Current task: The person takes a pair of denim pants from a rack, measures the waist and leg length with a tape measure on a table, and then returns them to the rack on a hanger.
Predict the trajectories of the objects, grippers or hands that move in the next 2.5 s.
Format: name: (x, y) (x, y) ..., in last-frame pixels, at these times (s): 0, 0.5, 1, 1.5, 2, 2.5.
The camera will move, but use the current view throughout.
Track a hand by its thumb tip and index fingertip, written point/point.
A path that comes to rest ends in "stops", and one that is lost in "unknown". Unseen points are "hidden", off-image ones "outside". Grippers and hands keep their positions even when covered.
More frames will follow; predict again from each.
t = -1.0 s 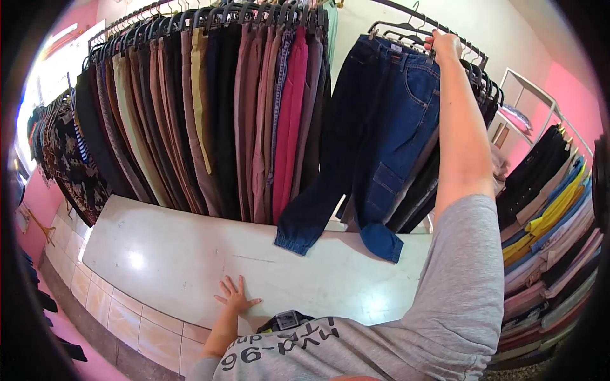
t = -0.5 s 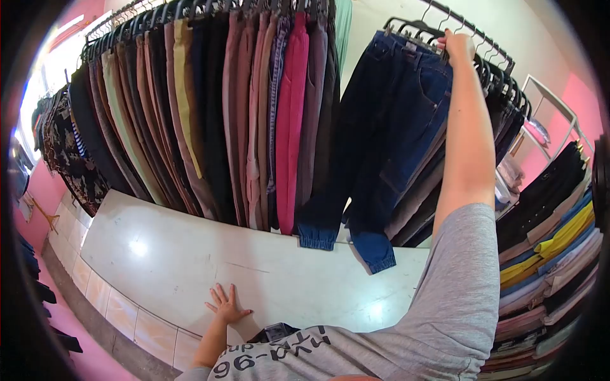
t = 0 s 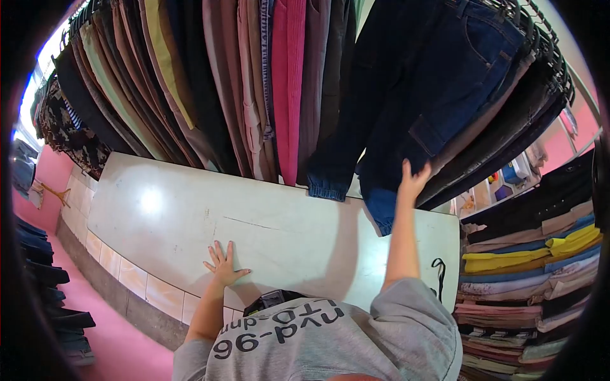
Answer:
dark blue denim cargo pants on a hanger: (419, 95) (408, 84) (419, 92) (409, 76) (421, 90) (421, 90)
right hand: (407, 161)/(425, 159) (353, 134)/(358, 123) (393, 177)/(396, 177) (351, 131)/(359, 130) (355, 184)/(363, 182) (409, 65)/(389, 64)

